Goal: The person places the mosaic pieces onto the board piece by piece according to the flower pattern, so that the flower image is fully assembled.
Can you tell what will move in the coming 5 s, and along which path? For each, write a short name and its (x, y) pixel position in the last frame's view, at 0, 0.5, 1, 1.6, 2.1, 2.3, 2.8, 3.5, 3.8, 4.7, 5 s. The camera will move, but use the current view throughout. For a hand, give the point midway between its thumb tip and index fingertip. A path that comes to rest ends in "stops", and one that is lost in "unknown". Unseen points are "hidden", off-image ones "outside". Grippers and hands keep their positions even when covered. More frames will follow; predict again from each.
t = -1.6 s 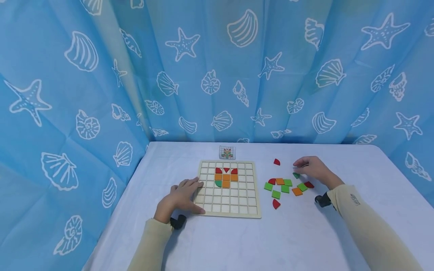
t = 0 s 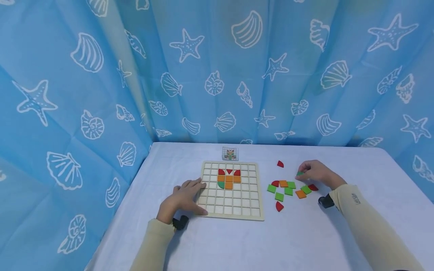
dark green quarter-circle tile: (300, 173) (288, 167) (259, 170) (241, 181) (236, 186) stops
right hand: (297, 175) (288, 165) (261, 167) (244, 178) (239, 182) (239, 183) (240, 184) (240, 183) (247, 172) (278, 171) (284, 175)

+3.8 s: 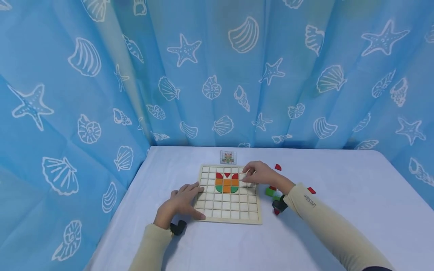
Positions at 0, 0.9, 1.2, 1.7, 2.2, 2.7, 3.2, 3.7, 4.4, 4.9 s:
light green square tile: (289, 187) (289, 187) (289, 187) (289, 187) (289, 185) (287, 180) (287, 179) (287, 176) (278, 170) (256, 174)
right hand: (244, 175) (275, 174) (281, 178) (285, 183) (287, 183) (286, 178) (286, 178) (285, 176) (278, 169) (257, 173)

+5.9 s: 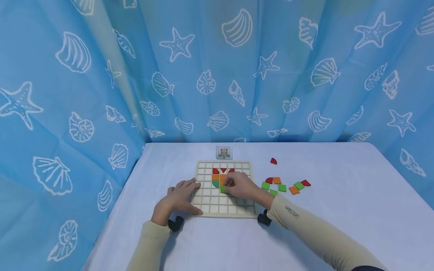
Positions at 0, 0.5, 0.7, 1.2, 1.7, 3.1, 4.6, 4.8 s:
right hand: (227, 186) (226, 187) (226, 189) (226, 190) (226, 189) (254, 165) (272, 159) (271, 158)

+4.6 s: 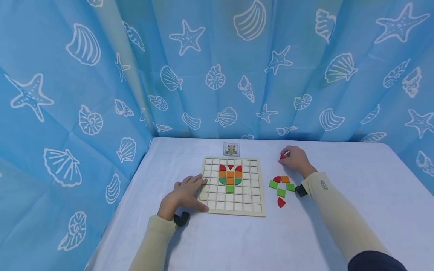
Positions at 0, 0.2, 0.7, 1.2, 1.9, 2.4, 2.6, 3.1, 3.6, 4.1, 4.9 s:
red quarter-circle tile: (283, 157) (281, 156) (273, 158) (271, 161) (262, 160) (245, 166) (238, 171) (227, 181) (221, 185) stops
right hand: (281, 157) (280, 157) (273, 159) (271, 162) (262, 160) (246, 167) (240, 172) (229, 180) (224, 184) (224, 186) (220, 188)

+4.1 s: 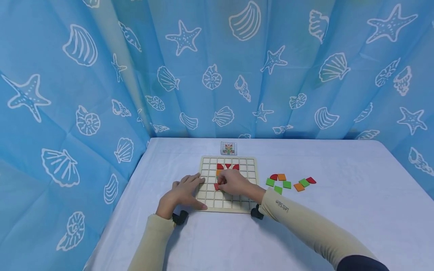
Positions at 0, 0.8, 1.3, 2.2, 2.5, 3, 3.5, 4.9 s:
right hand: (222, 184) (218, 187) (219, 186) (224, 177) (231, 183) (230, 186) (236, 176) (275, 187)

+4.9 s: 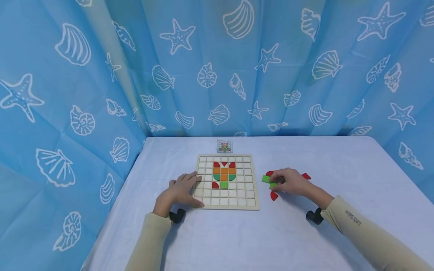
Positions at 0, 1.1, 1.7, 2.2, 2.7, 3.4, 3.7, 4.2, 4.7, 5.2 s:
light green square tile: (273, 186) (272, 182) (270, 165) (257, 160) (241, 164) (219, 172) (212, 176) (208, 181) (207, 184) (207, 185)
right hand: (271, 184) (270, 183) (268, 164) (255, 159) (241, 162) (222, 169) (214, 173) (211, 178) (210, 182) (211, 182)

